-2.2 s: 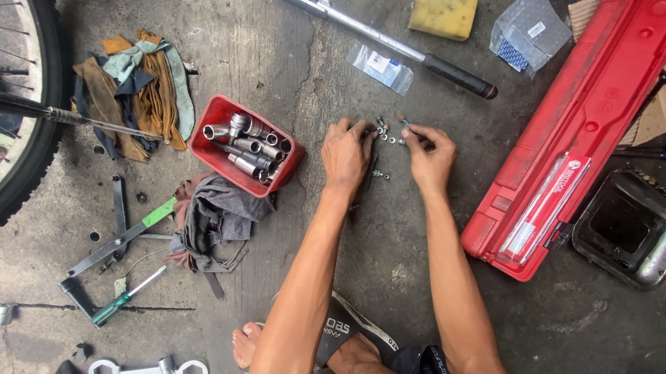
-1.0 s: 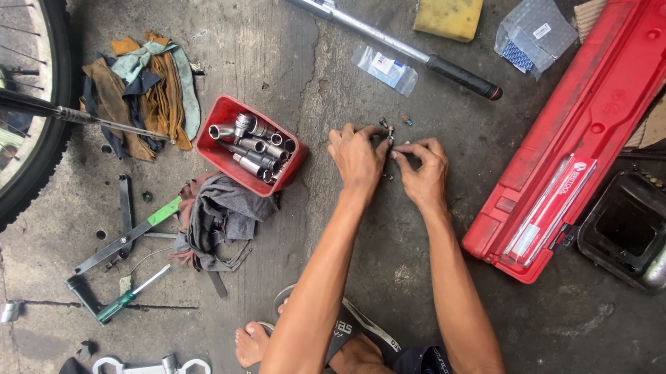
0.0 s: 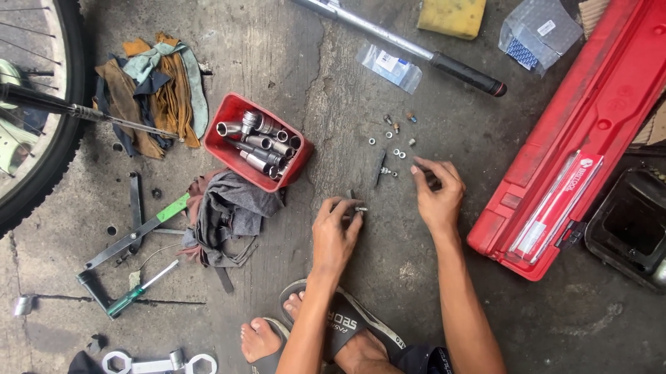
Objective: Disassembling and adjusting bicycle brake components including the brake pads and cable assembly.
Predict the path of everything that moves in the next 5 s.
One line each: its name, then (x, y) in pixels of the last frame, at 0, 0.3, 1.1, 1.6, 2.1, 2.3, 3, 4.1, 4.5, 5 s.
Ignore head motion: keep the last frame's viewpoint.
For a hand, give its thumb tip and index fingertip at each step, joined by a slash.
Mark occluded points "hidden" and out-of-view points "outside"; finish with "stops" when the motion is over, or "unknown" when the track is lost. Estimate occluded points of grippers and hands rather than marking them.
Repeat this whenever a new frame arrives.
small silver spacer washer: (403, 155) (403, 155) (388, 206) (384, 215) (384, 216) (382, 216) (414, 183) (409, 181) (402, 182) (402, 182)
left hand: (360, 216)/(361, 205) (367, 213)/(361, 199) (372, 224)/(365, 203) (375, 230)/(372, 208) (376, 231)/(372, 209) (375, 231)/(372, 208) (362, 218)/(358, 201) (359, 215)/(354, 198) (353, 214)/(351, 198) (348, 214)/(345, 201)
right hand: (414, 170)/(416, 160) (406, 173)/(409, 162) (390, 221)/(392, 200) (391, 231)/(391, 211) (388, 229)/(389, 210) (387, 230)/(388, 212) (420, 185)/(420, 178) (416, 183)/(415, 176) (411, 177)/(410, 168) (396, 166)/(397, 154)

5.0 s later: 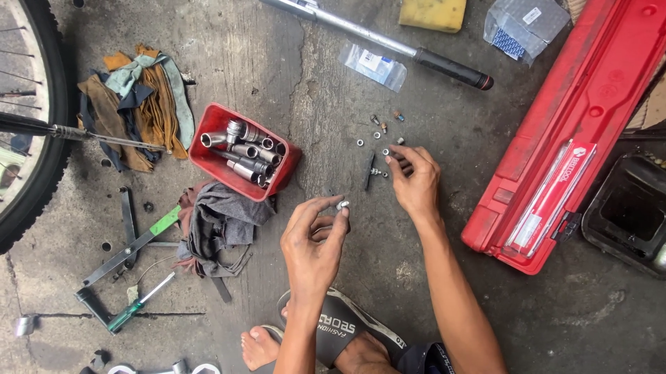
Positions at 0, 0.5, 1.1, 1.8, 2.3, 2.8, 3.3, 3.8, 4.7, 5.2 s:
small silver spacer washer: (397, 176) (397, 176) (397, 176) (395, 180) hidden hidden hidden (394, 187) (390, 206) (390, 206)
small silver spacer washer: (386, 152) (388, 156) (391, 156) (391, 156) (391, 156) (392, 156) (396, 170) (401, 184) stops
thin silver washer: (377, 135) (377, 135) (377, 135) (377, 135) (377, 135) (377, 135) (376, 138) (401, 160) (397, 207) (398, 208)
small metal nut: (385, 175) (385, 175) (385, 175) (393, 174) (395, 171) hidden hidden hidden (404, 197) (404, 197)
right hand: (390, 160)/(391, 148) (392, 158)/(394, 153) (385, 188)/(386, 171) (397, 178)/(395, 167) (398, 180)/(402, 165) (390, 160)/(392, 153) (380, 148)/(379, 142) (408, 166)/(406, 160) (400, 212)/(403, 207) (401, 212)/(398, 211)

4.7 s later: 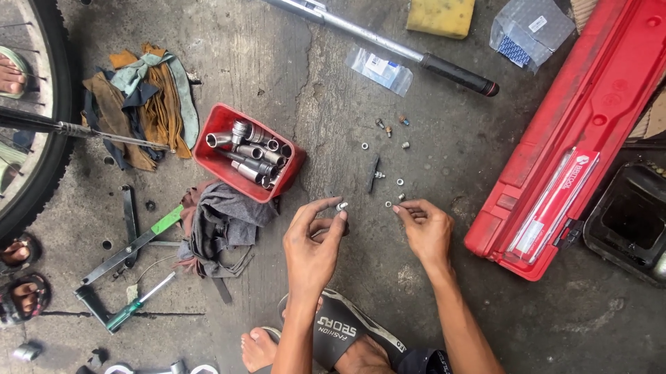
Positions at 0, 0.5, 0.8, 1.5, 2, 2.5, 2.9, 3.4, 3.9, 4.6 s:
dark brake pad with threaded stud: (340, 210) (340, 210) (342, 209) (339, 212) (342, 211) (337, 213) (334, 215) (333, 215) (351, 219) (343, 227)
dark brake pad with threaded stud: (374, 175) (374, 175) (374, 175) (374, 175) (367, 180) stops
small silver spacer washer: (388, 204) (388, 204) (388, 204) (388, 204) (388, 204) (388, 204) (388, 204) (384, 213) (364, 224) hidden
left hand: (340, 216)/(339, 201) (341, 216)/(340, 201) (343, 214)/(341, 200) (339, 217)/(336, 205) (344, 212)/(340, 202) (337, 214)/(333, 205) (331, 217)/(326, 207) (339, 222)/(331, 207) (360, 231)/(340, 200) (346, 235)/(332, 205)
right hand: (398, 212)/(402, 207) (399, 211)/(397, 211) (407, 216)/(405, 216) (413, 144)/(412, 136) (374, 191)/(375, 179) (369, 188)/(366, 181) (391, 190)/(390, 179) (388, 217)/(387, 214) (367, 231)/(372, 229) (397, 225)/(399, 223)

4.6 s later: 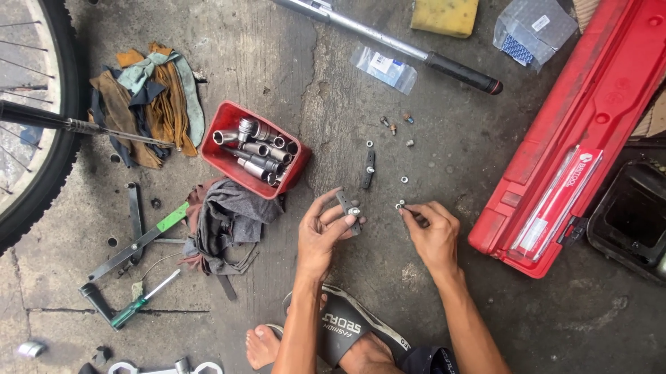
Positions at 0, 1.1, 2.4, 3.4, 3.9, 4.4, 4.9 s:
small silver ring washer: (369, 143) (369, 143) (381, 149) (390, 155) stops
right hand: (403, 212)/(406, 210) (383, 179)/(384, 179) (382, 150)/(382, 146) (423, 183)/(421, 176) (420, 199)/(424, 185) (409, 203)/(408, 196) (403, 208)/(405, 200)

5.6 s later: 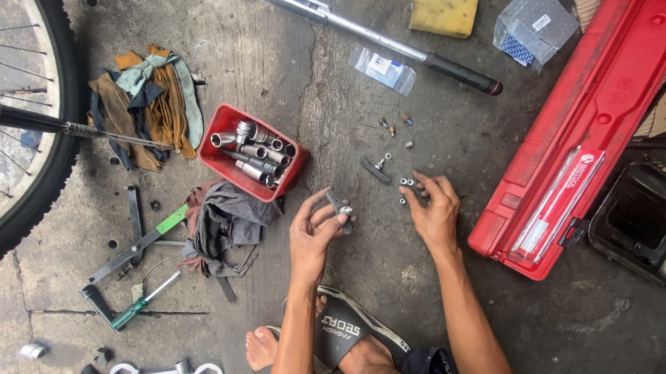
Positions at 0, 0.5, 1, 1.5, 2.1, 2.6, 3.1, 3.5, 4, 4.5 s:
dark brake pad with threaded stud: (340, 210) (337, 211) (342, 212) (356, 213) (370, 228) (372, 233) (363, 233) (345, 219) stops
small silver spacer washer: (403, 181) (418, 155) stops
thin silver washer: (402, 201) (402, 201) (402, 201) (402, 201) (402, 201) (402, 201) (402, 201) (402, 201) (409, 194) (411, 190)
small metal nut: hidden hidden hidden (374, 218) (391, 230) (395, 235) (381, 243) (459, 210) hidden hidden
small silver spacer washer: (410, 182) (421, 161) stops
left hand: (343, 218)/(327, 189) (341, 218)/(324, 191) (347, 221)/(331, 193) (365, 226)/(348, 192) (375, 250)/(364, 204) (381, 258)/(367, 210) (369, 251)/(364, 211) (351, 228)/(340, 198) (348, 225)/(347, 207) (346, 221)/(347, 213)
right hand: (404, 189)/(415, 175) (416, 195)/(419, 184) (401, 218)/(399, 210) (376, 223)/(375, 213) (389, 243)/(392, 227) (391, 249)/(394, 231) (384, 254)/(385, 236) (459, 217)/(460, 206) (411, 209)/(416, 188) (414, 201)/(415, 184)

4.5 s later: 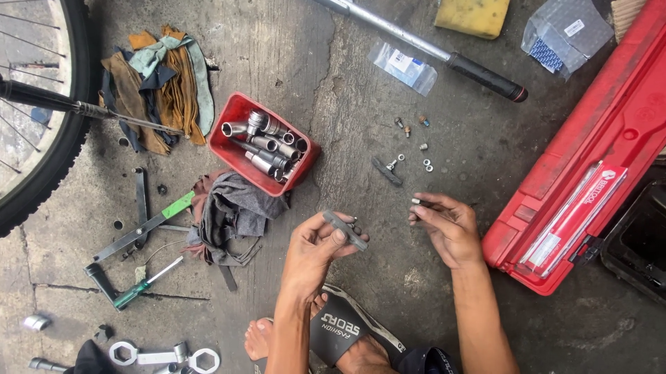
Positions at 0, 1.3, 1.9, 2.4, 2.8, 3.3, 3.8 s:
dark brake pad with threaded stud: (344, 230) hidden outside outside outside outside hidden
right hand: (419, 211)/(420, 194) (222, 294)/(202, 292) outside (197, 359)/(198, 350) (228, 325)/(224, 324) (178, 353)/(180, 348) outside

